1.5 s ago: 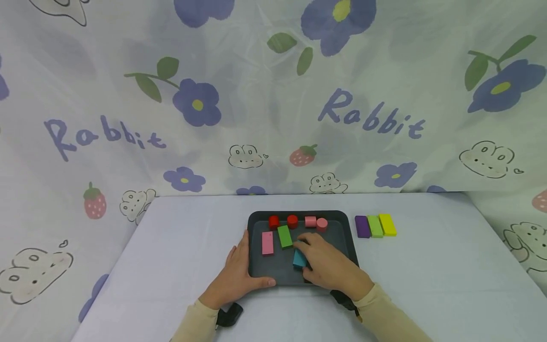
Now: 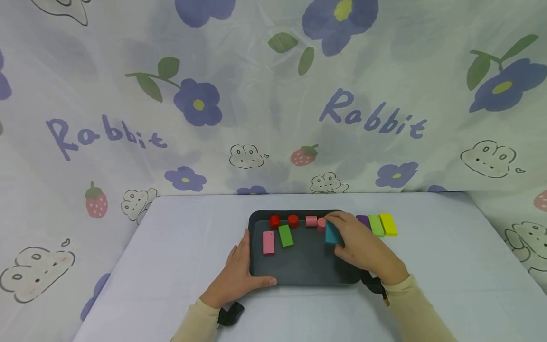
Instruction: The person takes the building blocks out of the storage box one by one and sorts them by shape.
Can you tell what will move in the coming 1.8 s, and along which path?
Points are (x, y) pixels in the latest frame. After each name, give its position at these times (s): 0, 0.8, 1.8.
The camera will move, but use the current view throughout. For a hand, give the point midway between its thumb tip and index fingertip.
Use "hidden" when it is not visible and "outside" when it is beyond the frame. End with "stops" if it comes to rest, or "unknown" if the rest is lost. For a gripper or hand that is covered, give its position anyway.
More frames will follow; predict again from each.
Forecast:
teal rectangular block: (332, 233) (356, 223) (384, 221)
right hand: (323, 234) (348, 222) (377, 222)

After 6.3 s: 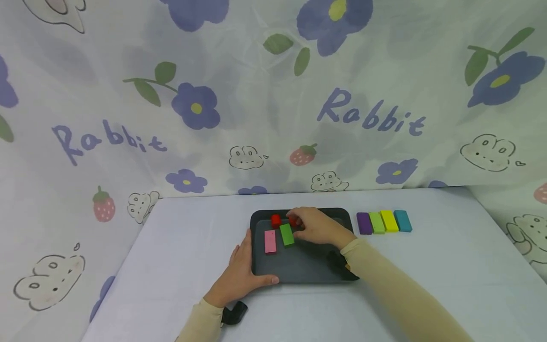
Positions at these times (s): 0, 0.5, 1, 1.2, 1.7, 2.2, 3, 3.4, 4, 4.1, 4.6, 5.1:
green rectangular block: (287, 235) (287, 234) (287, 236) (287, 236) (287, 237) (290, 234) (307, 230) (324, 229) (351, 224) (356, 224) (376, 223) (396, 220)
right hand: (281, 227) (276, 233) (278, 237) (277, 237) (278, 241) (282, 236) (298, 233) (315, 232) (345, 226) (349, 226) (370, 226) (391, 224)

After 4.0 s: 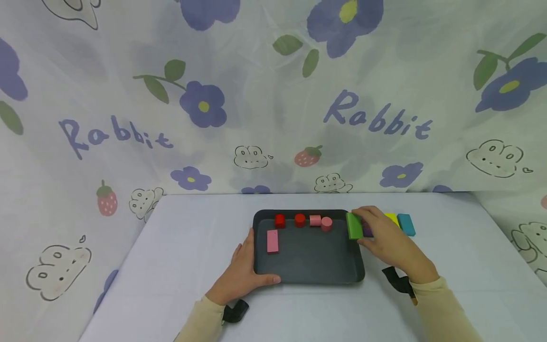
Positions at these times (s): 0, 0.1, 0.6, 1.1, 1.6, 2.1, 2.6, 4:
green rectangular block: (354, 226) (359, 225) (379, 225) (400, 223) (414, 223) (421, 222) (418, 224) (415, 225)
right hand: (348, 227) (353, 227) (374, 229) (395, 227) (409, 226) (416, 225) (415, 227) (395, 216)

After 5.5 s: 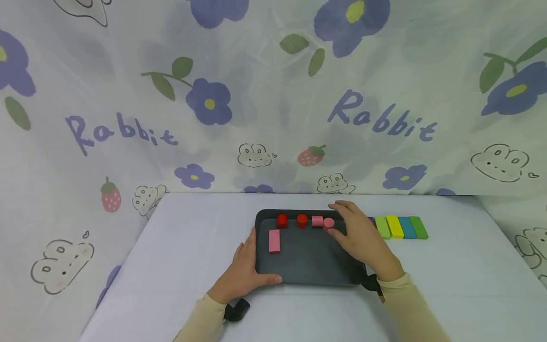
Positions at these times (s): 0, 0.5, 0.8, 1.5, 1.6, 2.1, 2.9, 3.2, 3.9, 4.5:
pink rectangular block: (274, 240) (274, 240) (274, 240) (274, 240) (274, 240) (274, 240) (274, 240) (275, 241) (278, 237) (288, 231)
right hand: (322, 220) (300, 217) (288, 218) (268, 222) (266, 222) (265, 230) (264, 243) (264, 245) (268, 240) (278, 233)

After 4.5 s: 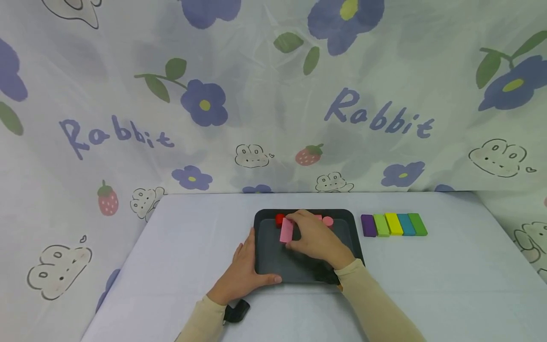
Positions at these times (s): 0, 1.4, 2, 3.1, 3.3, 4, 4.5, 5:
pink rectangular block: (286, 231) (328, 222) (352, 224) (400, 223) (406, 222) (428, 221) (434, 223) (429, 223)
right hand: (277, 233) (320, 225) (344, 226) (394, 225) (401, 225) (421, 224) stops

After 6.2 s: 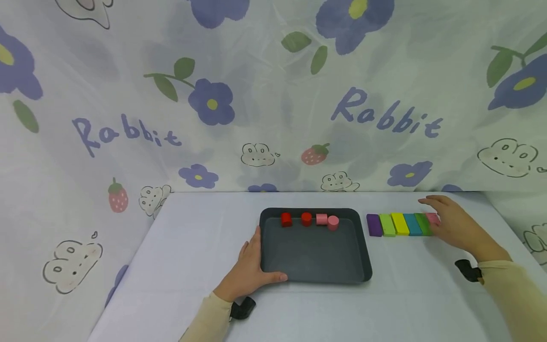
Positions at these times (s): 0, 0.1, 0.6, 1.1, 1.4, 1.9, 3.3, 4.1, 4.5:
right hand: (417, 215) (414, 212) (396, 211) (371, 206) (356, 205) (338, 202) (324, 219) stops

